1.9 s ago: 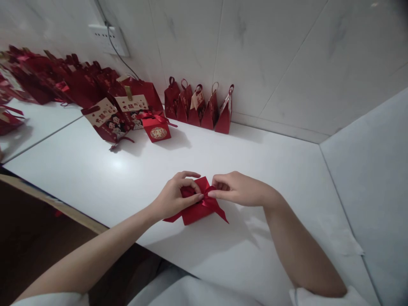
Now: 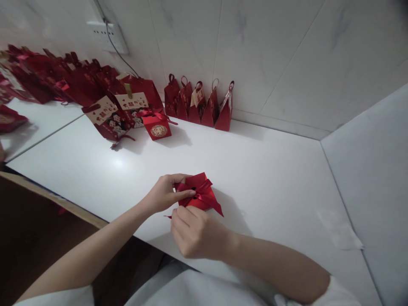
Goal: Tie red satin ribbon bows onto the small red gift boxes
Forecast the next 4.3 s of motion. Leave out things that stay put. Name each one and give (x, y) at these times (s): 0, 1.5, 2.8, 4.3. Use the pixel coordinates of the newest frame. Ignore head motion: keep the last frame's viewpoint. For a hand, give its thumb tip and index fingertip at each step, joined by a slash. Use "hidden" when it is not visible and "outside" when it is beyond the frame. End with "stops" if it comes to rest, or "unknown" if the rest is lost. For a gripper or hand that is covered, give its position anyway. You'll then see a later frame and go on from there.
left hand: (196, 192)/(178, 194) (180, 178)/(167, 191) (183, 187)/(170, 199) (172, 177)/(173, 177)
right hand: (179, 218)/(182, 229) (206, 187)/(222, 192) (208, 190)/(219, 199) (214, 175)/(219, 186)

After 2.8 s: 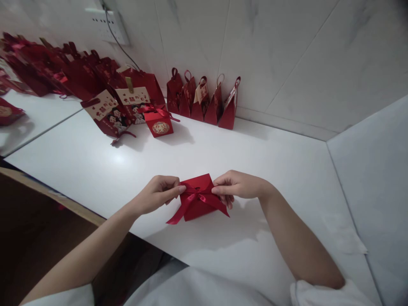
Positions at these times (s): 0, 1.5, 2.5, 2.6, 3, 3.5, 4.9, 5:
left hand: (186, 187)/(172, 199) (175, 177)/(176, 177) (196, 190)/(190, 193) (196, 190)/(190, 193) (197, 191)/(189, 193) (191, 180)/(190, 194) (195, 191)/(186, 197) (192, 187)/(184, 195)
right hand: (212, 192)/(224, 200) (219, 177)/(224, 188) (215, 194)/(211, 198) (216, 194)/(214, 199) (220, 192)/(219, 201) (245, 191)/(240, 204) (215, 192)/(219, 188) (215, 191)/(221, 190)

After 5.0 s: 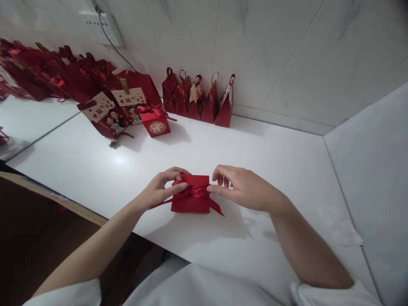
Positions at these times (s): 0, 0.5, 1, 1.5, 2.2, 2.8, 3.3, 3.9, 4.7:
small red gift box with satin ribbon bow: (191, 194) (192, 191) (190, 191) (194, 187) (194, 182) (192, 184) (203, 206) (201, 204) (197, 206)
left hand: (188, 184)/(180, 192) (191, 189)/(179, 192) (192, 187)/(180, 193) (193, 187)/(178, 192) (192, 179)/(178, 189) (180, 180)/(181, 188) (189, 218)/(196, 201) (188, 219)/(205, 218) (191, 205)/(196, 207)
right hand: (209, 187)/(216, 187) (210, 186)/(221, 192) (192, 194)/(199, 187) (177, 204)/(173, 202) (184, 205)/(181, 210) (208, 204)/(205, 207) (216, 213)/(217, 182) (212, 218)/(208, 206) (208, 211)/(203, 213)

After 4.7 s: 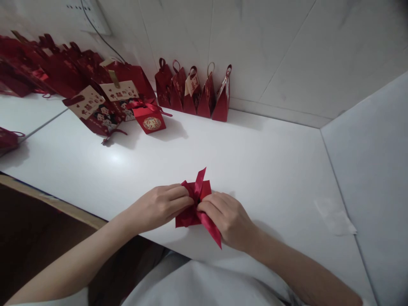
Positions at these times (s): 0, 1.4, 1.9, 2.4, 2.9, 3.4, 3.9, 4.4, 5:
small red gift box with satin ribbon bow: (193, 205) (192, 197) (190, 205) (190, 202) (192, 195) (193, 193) (194, 193) (192, 202) (191, 204)
left hand: (187, 204)/(193, 205) (184, 193)/(185, 180) (178, 199)/(178, 187) (177, 191)/(172, 196) (192, 197)/(186, 196) (191, 195)/(184, 200) (192, 195)/(186, 199) (180, 195)/(170, 195) (180, 201)/(166, 209)
right hand: (204, 210)/(200, 211) (207, 207)/(201, 209) (208, 186)/(206, 180) (207, 183)/(211, 185) (183, 214)/(177, 219) (177, 217)/(176, 226) (170, 226)/(174, 233) (194, 175)/(214, 188) (198, 191)/(209, 194)

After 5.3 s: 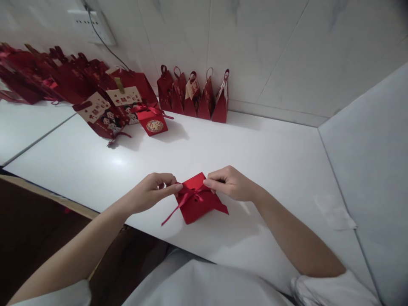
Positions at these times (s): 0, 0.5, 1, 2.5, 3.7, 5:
small red gift box with satin ribbon bow: (196, 198) (197, 189) (199, 190) (203, 180) (200, 188) (201, 188)
left hand: (183, 186)/(176, 197) (184, 181)/(174, 193) (184, 183)/(175, 196) (188, 170)/(182, 178) (190, 168)/(183, 178) (203, 182)/(200, 170)
right hand: (205, 181)/(223, 191) (212, 185)/(224, 197) (214, 185)/(227, 194) (180, 220)/(180, 196) (199, 223)/(193, 223) (221, 167)/(216, 165)

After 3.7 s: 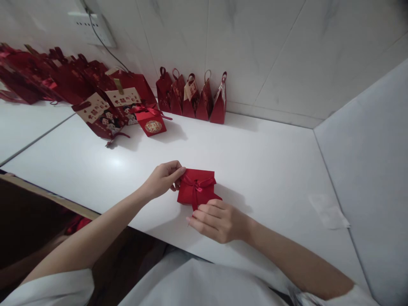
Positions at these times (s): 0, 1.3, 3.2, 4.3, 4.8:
small red gift box with satin ribbon bow: (197, 188) (198, 187) (224, 136) (224, 135) (228, 135)
left hand: (187, 168)/(181, 178) (200, 182)/(197, 170) (209, 135)/(212, 128) (205, 131)/(216, 132) unknown
right hand: (196, 222)/(190, 222) (218, 167)/(213, 165) (237, 141)/(232, 133) (235, 142)/(239, 130) (243, 140)/(236, 130)

